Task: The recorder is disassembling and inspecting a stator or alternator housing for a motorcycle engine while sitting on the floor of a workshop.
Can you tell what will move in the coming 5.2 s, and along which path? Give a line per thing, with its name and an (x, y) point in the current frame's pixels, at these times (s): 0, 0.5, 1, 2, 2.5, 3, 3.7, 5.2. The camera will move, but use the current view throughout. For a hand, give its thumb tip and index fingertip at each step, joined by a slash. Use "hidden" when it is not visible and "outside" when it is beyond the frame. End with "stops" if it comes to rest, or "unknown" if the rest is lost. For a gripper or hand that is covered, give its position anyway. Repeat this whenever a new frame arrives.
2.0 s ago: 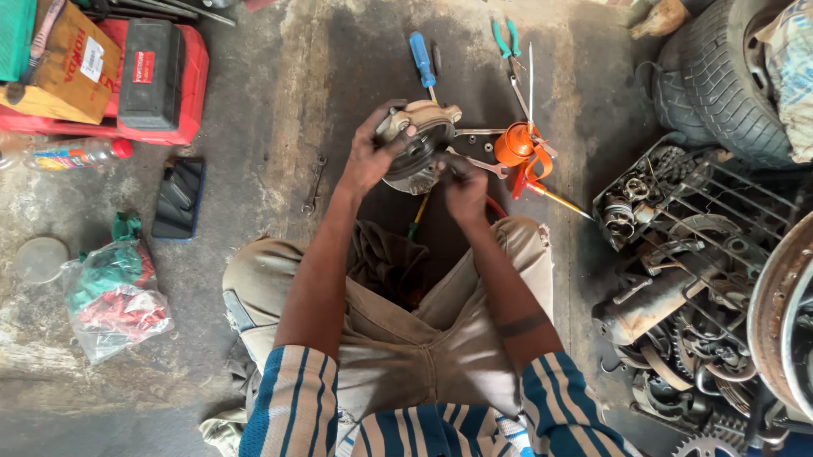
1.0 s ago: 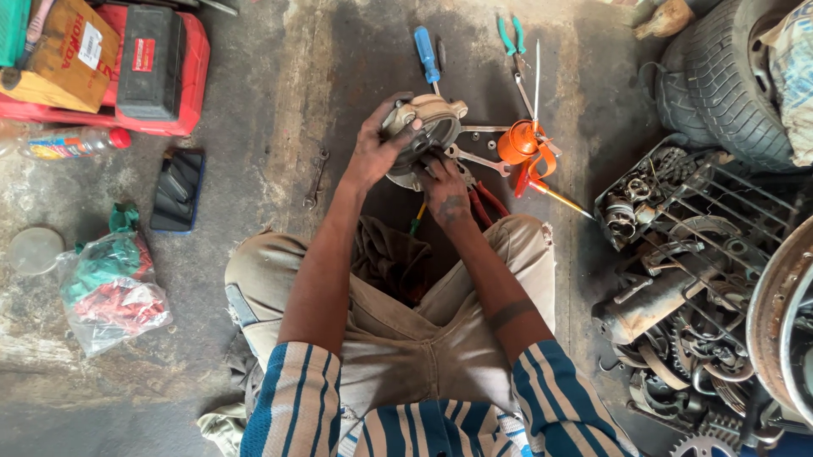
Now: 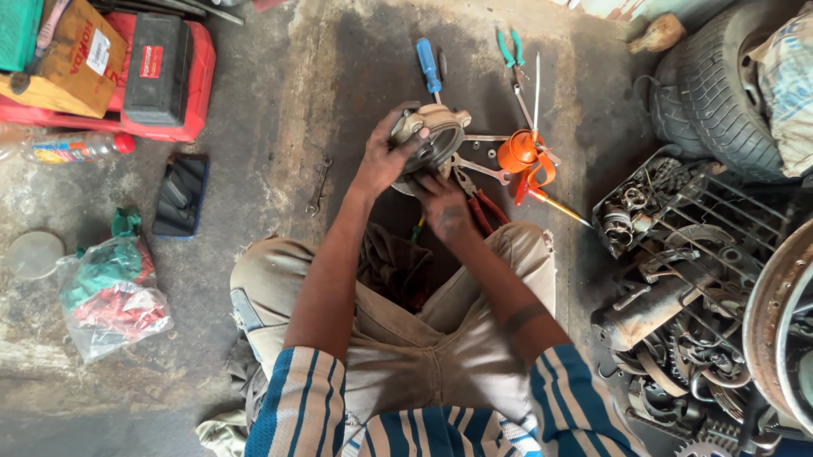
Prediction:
small dark piece of sandpaper: (423, 175) (441, 158) (433, 173) (420, 188) (457, 173) (420, 175) (411, 177) (440, 161)
left hand: (427, 133)/(419, 106) (431, 129)/(422, 103) (436, 149)/(411, 94) (437, 161)/(426, 113) (429, 159)/(415, 100) (431, 145)/(416, 103) (425, 133)/(412, 102) (423, 135)/(408, 107)
right hand: (438, 189)/(427, 166) (445, 187)/(431, 165) (432, 194)/(420, 179) (413, 191)/(416, 178) (451, 171)/(452, 160) (422, 189)/(410, 177) (411, 190)/(398, 172) (442, 190)/(425, 179)

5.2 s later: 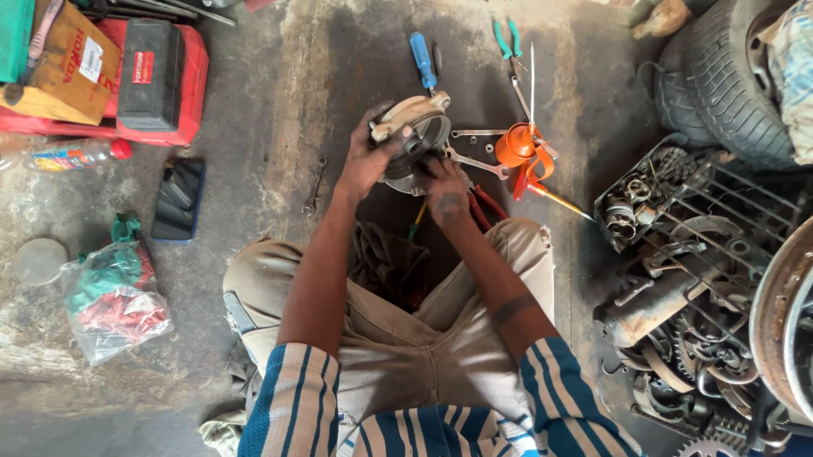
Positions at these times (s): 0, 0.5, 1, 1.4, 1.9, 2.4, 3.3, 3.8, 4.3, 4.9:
round metal housing with drum: (413, 132) (414, 137) (413, 137) (414, 133) (413, 129) (417, 127) (416, 140) (419, 138) (416, 144) (411, 149)
small dark piece of sandpaper: (431, 159) (412, 179) (404, 182) (408, 174) (410, 173) (410, 176) (403, 185) (413, 184) (401, 192) (418, 183)
left hand: (410, 133)/(395, 105) (412, 138)/(398, 110) (414, 138)/(398, 110) (412, 135)/(397, 107) (409, 132)/(394, 107) (419, 138)/(394, 109) (420, 138)/(396, 115) (425, 152)/(404, 113) (429, 148)/(405, 116) (413, 142)/(389, 121)
right hand: (433, 188)/(416, 177) (411, 198)/(399, 183) (413, 192)/(399, 178) (415, 190)/(400, 175) (417, 190)/(402, 171) (415, 192)/(403, 173) (406, 196)/(394, 183) (419, 195)/(408, 183) (397, 198)/(391, 186) (421, 199)/(410, 182)

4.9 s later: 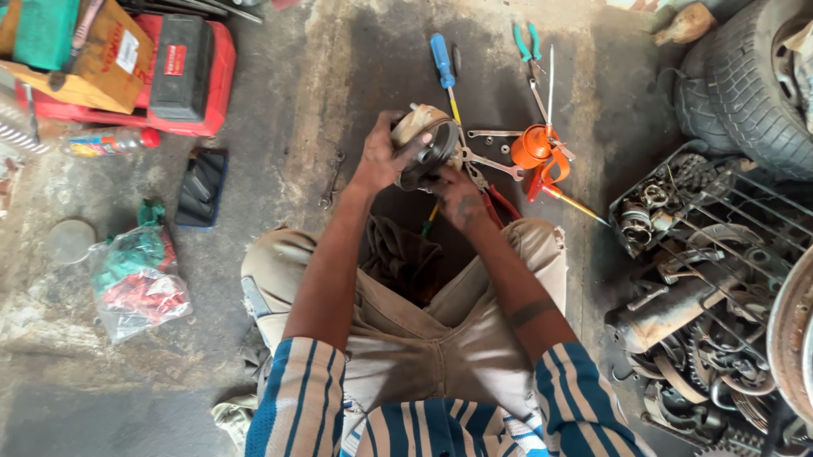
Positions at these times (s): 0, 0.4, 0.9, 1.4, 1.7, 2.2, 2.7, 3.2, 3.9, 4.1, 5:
small dark piece of sandpaper: (429, 179) (420, 184) (428, 177) (429, 179) (413, 187) (406, 192) (419, 185) (434, 168) (412, 191) stops
right hand: (432, 195)/(422, 177) (423, 197)/(409, 180) (420, 195)/(407, 182) (435, 197)/(423, 180) (421, 201)/(408, 188) (417, 212)/(400, 189) (395, 194)/(393, 182) (441, 197)/(441, 166) (405, 193)/(402, 174) (407, 195)/(399, 183) (404, 193)/(402, 181)

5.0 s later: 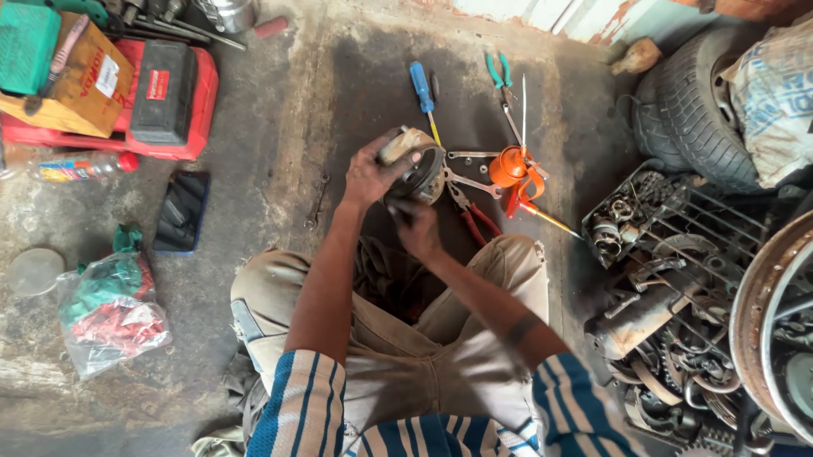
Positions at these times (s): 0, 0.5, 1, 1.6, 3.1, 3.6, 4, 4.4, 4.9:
round metal housing with drum: (410, 163) (406, 162) (406, 163) (411, 159) (393, 151) (385, 134) (455, 151) (424, 147) (404, 131)
dirty grey-brown rag: (386, 270) (386, 270) (386, 270) (386, 270) (388, 271) (450, 236) (490, 197) (443, 179) (406, 203)
small dark piece of sandpaper: (399, 207) (433, 163) (426, 181) (421, 193) hidden hidden (448, 239) (448, 239) hidden
left hand: (417, 156)/(399, 131) (413, 153)/(395, 128) (415, 154)/(396, 129) (415, 150)/(396, 126) (383, 140)/(361, 122) (387, 129)/(368, 117) (476, 152)/(443, 132) (434, 156)/(412, 131) (409, 141)/(379, 127)
right hand: (392, 209)/(389, 198) (436, 205)/(424, 185) (432, 207)/(417, 191) (421, 211)/(413, 195) (402, 262)/(415, 245) (492, 209)/(491, 194) (510, 160)/(503, 149) (456, 171)/(462, 146) (402, 191)/(399, 176)

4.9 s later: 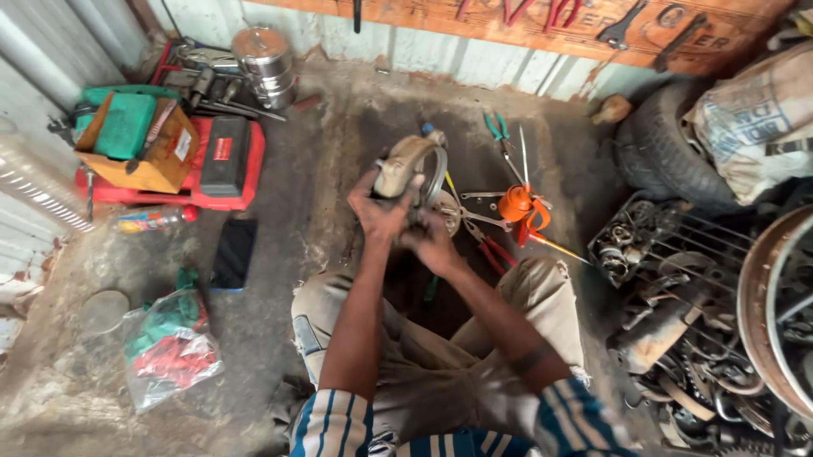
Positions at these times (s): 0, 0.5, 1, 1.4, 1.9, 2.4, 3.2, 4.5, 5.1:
round metal housing with drum: (413, 171) (416, 179) (436, 186) (415, 180) (400, 185) (420, 196) (430, 205) (429, 197) (436, 198)
dirty grey-brown rag: (417, 234) (446, 151) (441, 225) (434, 220) (416, 278) (406, 278) stops
small dark piece of sandpaper: hidden hidden hidden hidden hidden hidden (473, 225) (450, 221) (429, 230)
left hand: (418, 179)/(392, 170) (413, 175)/(396, 169) (427, 183)/(416, 175) (384, 158)/(388, 182) (382, 162)/(379, 180) (408, 174)/(403, 190) (422, 181)/(414, 178) (432, 196)/(407, 172) (438, 207)/(421, 175)
right hand: (412, 225)/(408, 213) (465, 228)/(450, 205) (459, 184)/(454, 178) (436, 240)/(431, 224) (449, 276)/(435, 262) (451, 264)/(457, 258) (463, 224)/(468, 220) (449, 224)/(445, 214) (436, 248)/(425, 232)

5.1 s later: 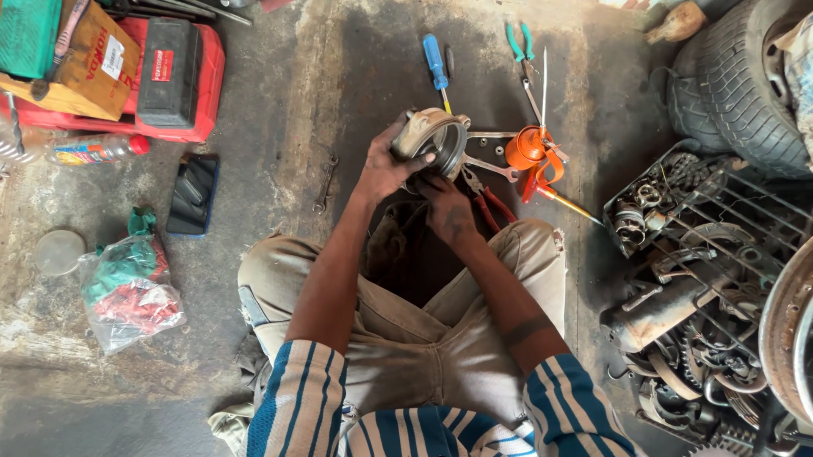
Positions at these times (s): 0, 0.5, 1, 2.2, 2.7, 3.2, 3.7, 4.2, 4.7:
small dark piece of sandpaper: (423, 182) (451, 152) (430, 184) (435, 187) (437, 177) (409, 202) (445, 158) (416, 204) (423, 197)
left hand: (433, 157)/(416, 114) (440, 159)/(427, 116) (438, 163)/(428, 119) (438, 138)/(430, 115) (429, 135)/(414, 106) (426, 136)/(418, 114) stops
right hand: (431, 202)/(419, 183) (461, 179)/(447, 157) (433, 207)/(424, 185) (422, 207)/(422, 170) (421, 209)/(414, 181) (418, 200)/(406, 180) (425, 204)/(421, 170) (423, 211)/(416, 179) (408, 219)/(405, 189)

